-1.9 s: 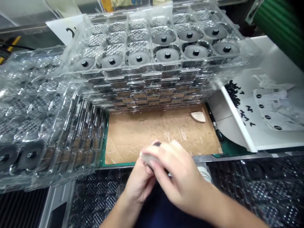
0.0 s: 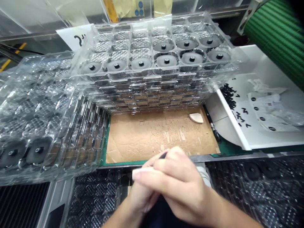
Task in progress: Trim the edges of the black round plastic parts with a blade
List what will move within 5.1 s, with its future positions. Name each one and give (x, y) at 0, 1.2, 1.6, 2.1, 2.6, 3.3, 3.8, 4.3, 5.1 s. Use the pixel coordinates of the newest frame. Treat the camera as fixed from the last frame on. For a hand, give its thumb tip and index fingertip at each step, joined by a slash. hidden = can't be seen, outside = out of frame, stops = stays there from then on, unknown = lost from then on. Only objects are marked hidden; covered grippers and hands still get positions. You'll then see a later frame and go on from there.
black round plastic part: hidden (156, 156) (155, 152) (152, 155) (154, 163) (160, 163) (164, 163) (159, 158) (145, 157)
cream triangular pad: (137, 174) (167, 132) (173, 145) (146, 169) (158, 135) (156, 153) (168, 149) (150, 140) (147, 172)
right hand: (167, 170)/(149, 164) (168, 138)/(162, 131) (171, 149)/(165, 143) (158, 165)/(145, 160) (166, 139)/(154, 139) (177, 157)/(162, 148) (170, 146)/(156, 150) (166, 142)/(152, 142) (145, 168)/(133, 169)

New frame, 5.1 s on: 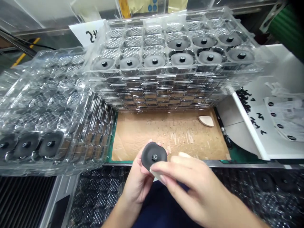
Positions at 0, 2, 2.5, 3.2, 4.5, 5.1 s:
black round plastic part: (154, 157) (192, 167) (172, 132) (155, 149) (140, 176) (158, 199)
cream triangular pad: (158, 175) (179, 154) (188, 146) (155, 151) (155, 146) (155, 146)
left hand: (158, 161)/(155, 141) (202, 162)/(200, 145) (165, 130)/(168, 120) (160, 151)/(156, 137) (142, 192)/(109, 159) outside/(144, 154)
right hand: (157, 171)/(144, 170) (219, 153)/(195, 155) (187, 143)/(182, 141) (155, 148)/(145, 147) (158, 169)/(153, 166) (162, 215)/(165, 211)

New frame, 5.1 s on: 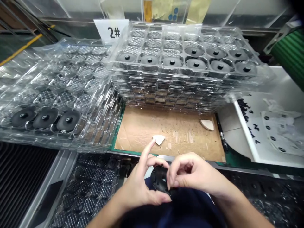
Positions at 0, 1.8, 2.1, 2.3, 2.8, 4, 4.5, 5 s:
black round plastic part: (162, 181) (4, 117) stops
left hand: (171, 206)/(154, 140) outside outside (50, 168)/(44, 162) (127, 157)/(132, 152) unknown

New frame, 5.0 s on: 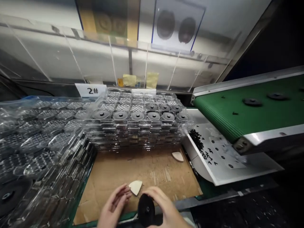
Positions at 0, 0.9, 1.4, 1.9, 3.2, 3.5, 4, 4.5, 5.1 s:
black round plastic part: (147, 210) (120, 164) (100, 172) (113, 189) (161, 155) (151, 155) (139, 165) (139, 170) (148, 171)
cream triangular pad: (136, 187) (137, 184) (133, 191) (117, 189) (164, 176) (161, 185) (160, 176) (137, 200) (138, 195)
left hand: (125, 194)/(127, 185) (114, 189)/(121, 180) (100, 194)/(108, 183) (124, 204)/(128, 187) (141, 184)/(142, 172) (136, 180)/(139, 171) (133, 185)/(136, 175) (140, 194)/(140, 178) (144, 196)/(142, 180)
right hand: outside/(139, 195) (136, 191)/(136, 177) (132, 189)/(129, 189) (122, 201)/(113, 198) (164, 177)/(158, 175) (161, 188)/(160, 179) (159, 173)/(157, 170) (147, 197)/(138, 197) (146, 197)/(137, 200)

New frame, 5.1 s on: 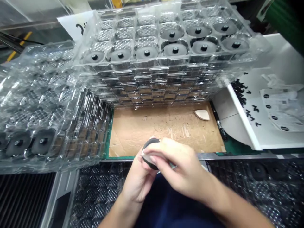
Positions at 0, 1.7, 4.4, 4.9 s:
black round plastic part: (152, 153) (159, 172) (171, 161) (167, 171)
cream triangular pad: (149, 157) hidden (166, 173) (161, 149)
left hand: (155, 158)/(154, 140) (159, 175)/(166, 152) (170, 166)/(172, 145) (164, 176)/(170, 151)
right hand: (158, 163)/(146, 165) (158, 155)/(147, 159) (193, 165)/(173, 165) (168, 159)/(155, 163)

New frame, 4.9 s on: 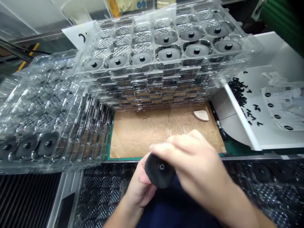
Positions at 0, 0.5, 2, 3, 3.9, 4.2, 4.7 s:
black round plastic part: (160, 169) (147, 158) (147, 165) hidden (144, 161) (141, 162) (146, 168)
cream triangular pad: (153, 148) (149, 140) (153, 138) (139, 166) (174, 151) (143, 174) (155, 170)
left hand: (155, 174)/(166, 150) (137, 167)/(148, 144) (135, 169)/(151, 146) unknown
right hand: (158, 158)/(148, 162) (156, 144)/(146, 145) (159, 139)/(147, 141) (162, 167)/(147, 169) (175, 150)/(168, 141) (142, 173)/(131, 171) (171, 172)/(154, 170)

